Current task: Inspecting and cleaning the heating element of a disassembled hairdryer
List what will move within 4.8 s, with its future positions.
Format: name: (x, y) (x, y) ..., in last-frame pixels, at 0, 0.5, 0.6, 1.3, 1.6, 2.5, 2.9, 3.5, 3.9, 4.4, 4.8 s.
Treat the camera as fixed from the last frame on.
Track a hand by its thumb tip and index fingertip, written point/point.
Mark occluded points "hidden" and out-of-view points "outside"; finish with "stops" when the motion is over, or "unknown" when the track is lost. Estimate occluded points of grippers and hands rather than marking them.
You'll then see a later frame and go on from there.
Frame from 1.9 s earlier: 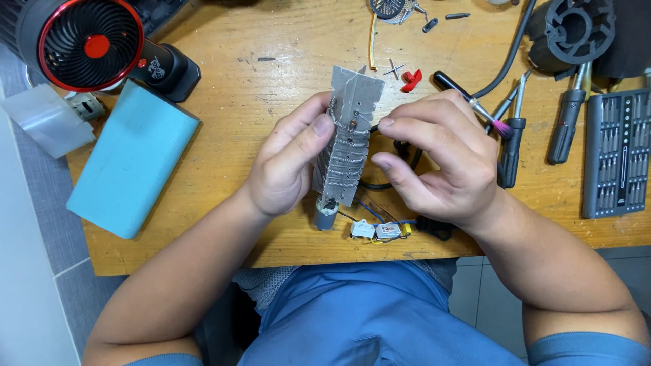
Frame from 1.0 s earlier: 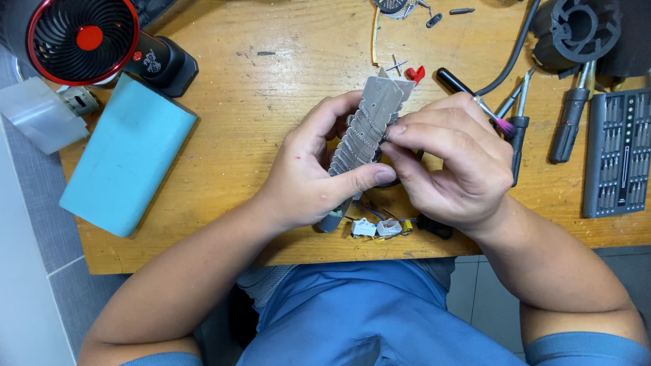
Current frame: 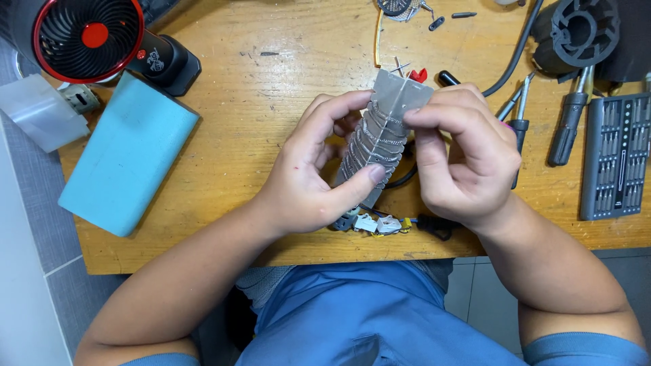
gray mica heating element with wire coils: (379, 140) (378, 144) (379, 143) (379, 143) (377, 141) (374, 140) (364, 133) (362, 136) (361, 137) (374, 137) (378, 135)
left hand: (377, 168)/(367, 97) (394, 186)/(374, 106) (394, 187)/(374, 106) (394, 184)/(371, 104) (393, 183)/(370, 100) (379, 169)/(366, 97) (355, 148)/(363, 90) (346, 146)/(365, 99) (347, 146)/(366, 96) (373, 160)/(372, 98) (378, 161)/(371, 96)
right hand: (420, 121)/(411, 116) (411, 130)/(412, 117) (414, 129)/(414, 119) (419, 135)/(416, 123) (420, 130)/(416, 121) (407, 127)/(404, 114) (395, 132)/(416, 107) (396, 132)/(418, 115) (399, 131)/(416, 115) (388, 134)/(397, 109) (404, 123)/(410, 111)

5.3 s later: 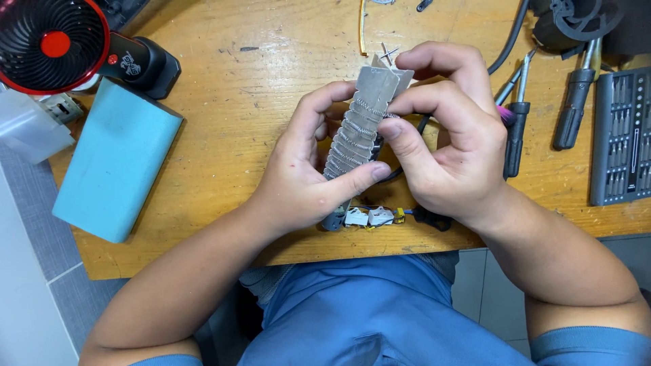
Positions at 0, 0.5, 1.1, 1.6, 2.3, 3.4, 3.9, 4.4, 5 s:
gray mica heating element with wire coils: (360, 136) (354, 157) (346, 172) (353, 161) (357, 160) (351, 158) (352, 158) (342, 144) (345, 151)
left hand: (384, 172)/(351, 89) (334, 147)/(357, 118) (329, 163)/(336, 150) (339, 161)/(340, 111) (378, 195)/(352, 110) (375, 179)/(355, 94) (369, 170)/(367, 112) (327, 133)/(355, 90) (356, 160)/(363, 108)
right hand: (386, 118)/(391, 108) (382, 149)/(382, 135) (368, 162)/(373, 147) (379, 141)/(381, 128) (392, 130)/(374, 116) (378, 133)/(374, 125) (381, 132)/(375, 123) (370, 131)/(368, 104) (370, 131)/(370, 114)

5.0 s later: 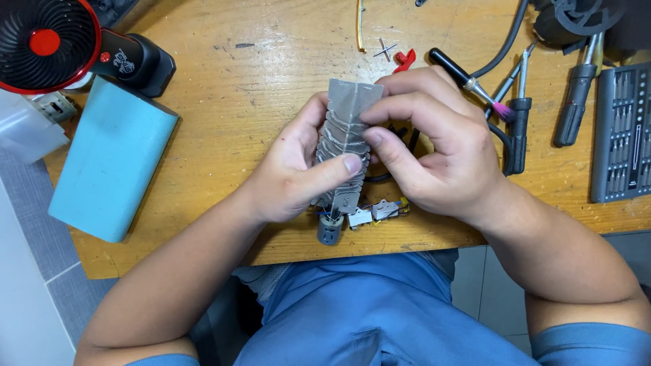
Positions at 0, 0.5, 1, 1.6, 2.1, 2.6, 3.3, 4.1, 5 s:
gray mica heating element with wire coils: (344, 148) (341, 143) (339, 141) (338, 140) (340, 140) (340, 141) (339, 140) (338, 130) (340, 130)
left hand: (356, 157)/(363, 105) (341, 146)/(362, 102) (334, 145)/(357, 91) (333, 143)/(358, 94) (334, 143)/(352, 90) (333, 145)/(355, 93) (357, 163)/(362, 85) (336, 141)/(346, 91) (332, 138)/(347, 84)
right hand: (369, 128)/(369, 110) (364, 129)/(370, 112) (362, 127)/(362, 108) (364, 124)/(366, 119) (374, 127)/(372, 121) (373, 124)/(374, 123) (366, 128)/(370, 114) (362, 128)/(375, 118) (376, 114)/(382, 110)

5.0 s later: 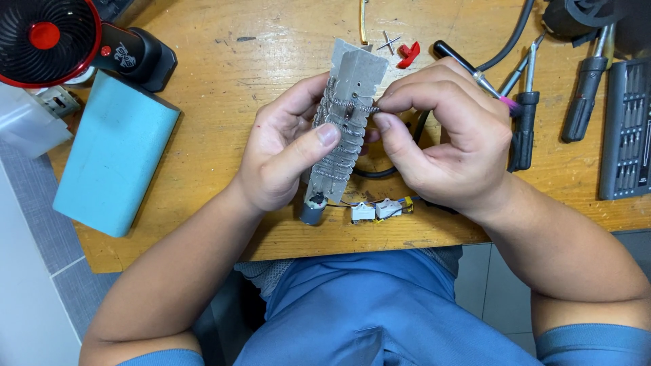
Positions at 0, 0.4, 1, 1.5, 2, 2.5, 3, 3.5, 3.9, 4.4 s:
left hand: (333, 133)/(349, 79) (332, 127)/(349, 76) (332, 126)/(350, 79) (332, 128)/(347, 77) (331, 128)/(347, 77) (329, 126)/(347, 76) (329, 124)/(351, 79) (326, 120)/(348, 74) (346, 139)/(357, 97) (344, 135)/(362, 107)
right hand: (378, 109)/(385, 105) (379, 107)/(389, 105) (381, 109)/(392, 107) (372, 119)/(383, 110) (370, 123)/(381, 116) (366, 122)/(371, 113) (369, 122)/(370, 113) (362, 125)/(361, 110) (363, 145)/(361, 135) (352, 151)/(359, 135)

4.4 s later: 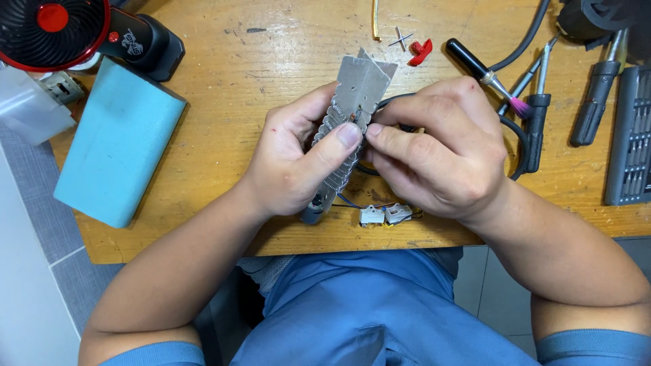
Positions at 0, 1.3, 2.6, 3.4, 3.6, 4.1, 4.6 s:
gray mica heating element with wire coils: (346, 130) (346, 127) (348, 125) (336, 120) (338, 122) (340, 120) (339, 114)
left hand: (356, 130)/(375, 103) (338, 113)/(359, 68) (358, 138)/(357, 77) (343, 123)/(355, 87) (340, 127)/(356, 88) (333, 123)/(349, 82) (314, 93)/(342, 57)
right hand: (364, 147)/(372, 131) (372, 128)/(380, 110) (374, 135)/(381, 122) (387, 125)/(394, 103) (386, 120)/(391, 104) (381, 130)/(381, 110) (376, 138)/(368, 112)

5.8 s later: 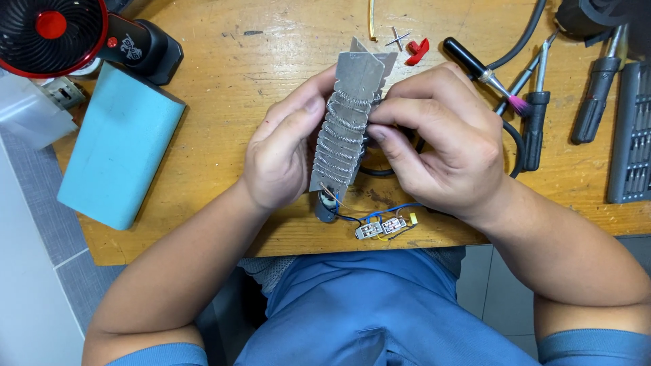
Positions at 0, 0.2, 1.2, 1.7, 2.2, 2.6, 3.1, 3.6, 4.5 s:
left hand: (321, 104)/(355, 68) (312, 93)/(353, 66) (323, 103)/(350, 81) (323, 101)/(351, 79) (328, 103)/(358, 78) (326, 102)/(355, 70) (330, 106)/(357, 69) (330, 110)/(349, 63) (351, 125)/(369, 73)
right hand: (371, 125)/(372, 112) (370, 124)/(370, 113) (375, 129)/(372, 119) (373, 126)/(380, 108) (369, 128)/(377, 118) (374, 119)/(379, 113) (372, 119)/(379, 112) (393, 105)/(397, 100) (371, 129)/(376, 116)

